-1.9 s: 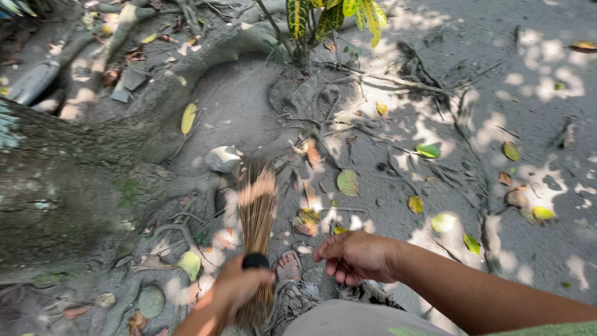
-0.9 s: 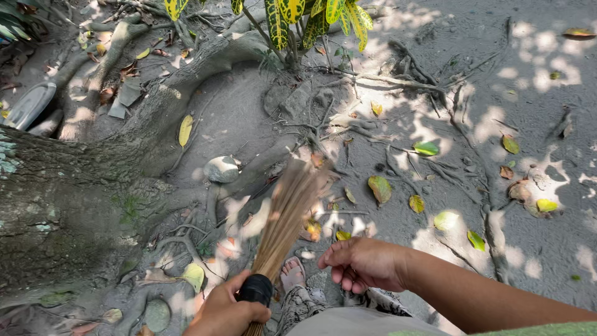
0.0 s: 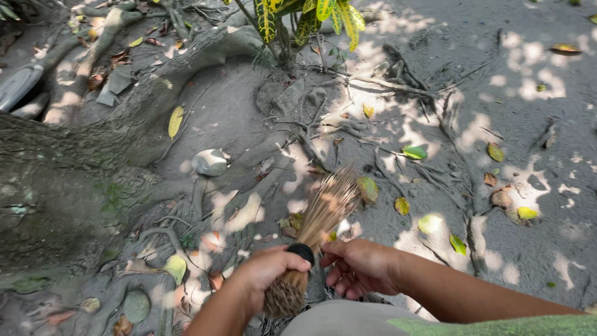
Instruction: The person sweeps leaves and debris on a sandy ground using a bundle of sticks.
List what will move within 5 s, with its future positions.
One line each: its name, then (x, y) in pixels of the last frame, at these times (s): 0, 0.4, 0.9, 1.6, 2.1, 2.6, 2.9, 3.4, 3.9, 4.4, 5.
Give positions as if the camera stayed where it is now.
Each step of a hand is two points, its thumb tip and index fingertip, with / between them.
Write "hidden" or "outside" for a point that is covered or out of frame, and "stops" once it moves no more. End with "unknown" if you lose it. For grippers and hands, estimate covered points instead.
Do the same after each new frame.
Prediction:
stick broom with black band: (308, 241) (315, 254) (441, 228) (360, 260) (430, 251) (389, 240) (415, 260) (418, 231) (372, 157) (388, 104) (446, 162)
left hand: (304, 264)/(307, 257) (318, 256)/(321, 266) (349, 245)/(337, 232) (281, 234)/(282, 222) (323, 224)/(320, 213) (312, 214)/(311, 204) (348, 223)/(345, 215) (389, 214)/(383, 206) (368, 124)/(368, 128) (364, 91)/(363, 98) (415, 99)/(415, 107)
right hand: (323, 249)/(319, 269) (322, 245)/(311, 262) (439, 227)/(427, 234) (370, 264)/(353, 273) (432, 261)/(424, 258) (401, 243)/(379, 245) (438, 272)/(407, 269) (439, 236)/(414, 238) (388, 157)/(371, 162) (403, 109)/(384, 115) (449, 163)/(443, 171)

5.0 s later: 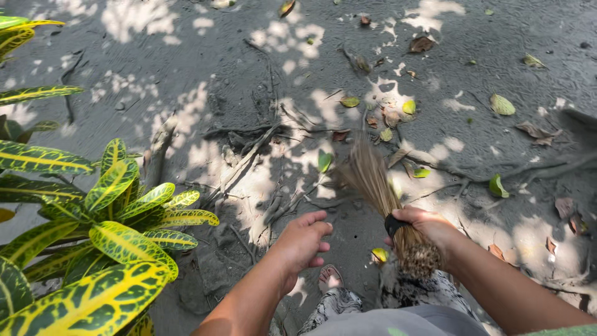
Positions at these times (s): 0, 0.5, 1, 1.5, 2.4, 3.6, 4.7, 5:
stick broom with black band: (390, 210) (377, 172) (447, 168) (426, 143) (431, 265) outside outside outside
left hand: (329, 230)/(325, 218) (346, 189)/(339, 183) (411, 130)/(401, 130) (406, 95)/(407, 101) (438, 191)/(439, 201) outside outside outside
right hand: (396, 213)/(395, 214) (389, 169)/(380, 185) (430, 162)/(419, 171) (412, 149)/(409, 154) (432, 281)/(412, 259) outside outside outside

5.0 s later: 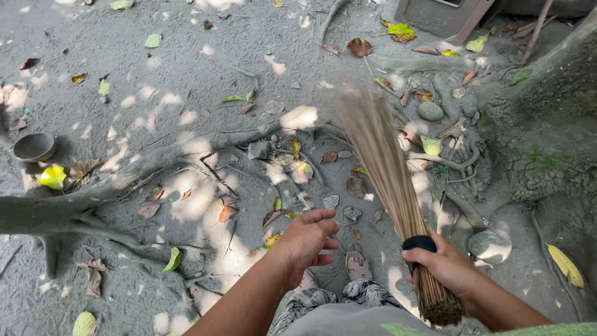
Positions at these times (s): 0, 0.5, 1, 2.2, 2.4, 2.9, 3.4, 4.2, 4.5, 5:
stick broom with black band: (403, 207) (368, 163) (413, 209) (355, 217) (328, 215) (353, 195) (341, 172) (387, 149) (372, 132) (367, 243)
left hand: (335, 227)/(333, 214) (326, 228)/(325, 216) (327, 229)/(328, 217) (307, 228)/(308, 216) (299, 230)/(300, 219) (276, 240)/(277, 227) (276, 240)/(272, 226) (325, 211)/(309, 201) (336, 225)/(315, 211) (292, 290)/(280, 263)
right hand: (404, 252)/(416, 236) (384, 217)/(390, 193) (394, 217)/(398, 225) (349, 217)/(351, 228) (337, 235)/(337, 225) (346, 189)/(352, 201) (355, 188)/(358, 165) (423, 153)/(411, 139) (412, 141)/(383, 124) (389, 254)/(380, 242)

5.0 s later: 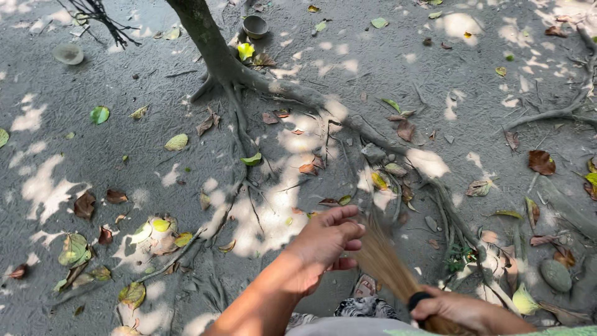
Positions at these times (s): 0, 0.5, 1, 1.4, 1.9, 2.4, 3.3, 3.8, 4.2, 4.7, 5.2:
stick broom with black band: (403, 285) (374, 254) (343, 261) (442, 228) (461, 234) (429, 240) (387, 188) (411, 166) (421, 164) (422, 141) (414, 162)
left hand: (361, 229)/(358, 212) (238, 223)/(252, 205) (274, 222)/(282, 206) (353, 223)/(352, 210) (427, 206)/(420, 197) (419, 209)/(417, 208) (394, 203)/(387, 207) (407, 185)/(401, 184) (419, 140)/(407, 154) (429, 122)/(414, 141) (425, 155)/(409, 168)
right hand: (416, 308)/(411, 296) (380, 281)/(377, 294) (364, 295)/(374, 276) (447, 262)/(464, 228) (483, 251)/(451, 256) (429, 254)/(403, 255) (370, 241)/(367, 243) (405, 232)/(401, 233) (401, 199)/(399, 202) (373, 194)/(376, 203) (337, 221)/(341, 226)

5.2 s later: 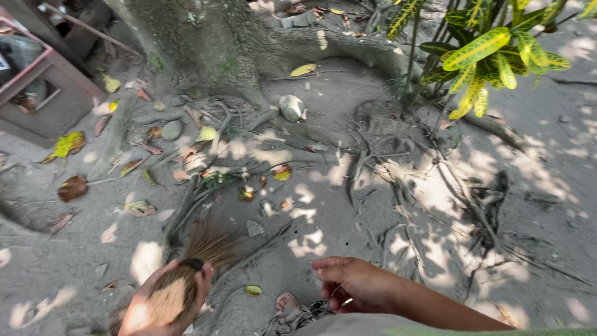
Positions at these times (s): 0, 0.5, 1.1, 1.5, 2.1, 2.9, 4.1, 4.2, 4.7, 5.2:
stick broom with black band: (191, 271) (230, 280) (205, 266) (181, 256) (226, 200) (278, 189) (277, 208) (269, 208) (297, 210) (260, 202)
left hand: (177, 269)/(199, 270) (220, 291)/(228, 299) (184, 297)/(194, 278) (194, 250)/(199, 260) (228, 215)/(230, 216) (276, 207)/(269, 190) (257, 241)/(257, 223) (245, 235)/(244, 217) (285, 240)/(283, 224) (269, 220)/(263, 224)
right hand: (320, 273)/(313, 266) (301, 253)/(295, 248) (298, 248)/(293, 245) (296, 240)/(291, 237) (308, 219)/(302, 216) (346, 231)/(337, 227) (358, 216)/(346, 212) (361, 219)/(349, 214) (372, 232)/(357, 228) (384, 251)/(372, 247)

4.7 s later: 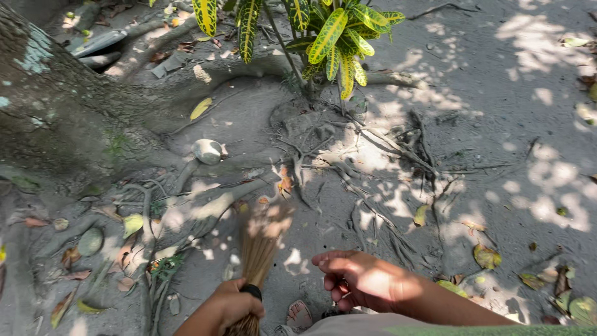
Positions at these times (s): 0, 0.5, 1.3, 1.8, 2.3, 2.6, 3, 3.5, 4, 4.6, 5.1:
stick broom with black band: (255, 271) (214, 285) (254, 221) (221, 302) (268, 307) outside outside outside outside (235, 332) outside
left hand: (257, 311)/(250, 291) (232, 299)/(230, 305) (258, 256)/(250, 241) outside/(211, 330) (238, 327)/(249, 325) outside outside outside outside outside outside
right hand: (325, 266)/(312, 265) (345, 275)/(335, 274) (348, 288)/(341, 287) (312, 294)/(302, 292) (307, 307)/(296, 308) (287, 319)/(278, 317) (273, 323)/(266, 322) (280, 319)/(272, 319) (279, 331)/(272, 328) (283, 333)/(276, 326) (286, 335)/(278, 325)

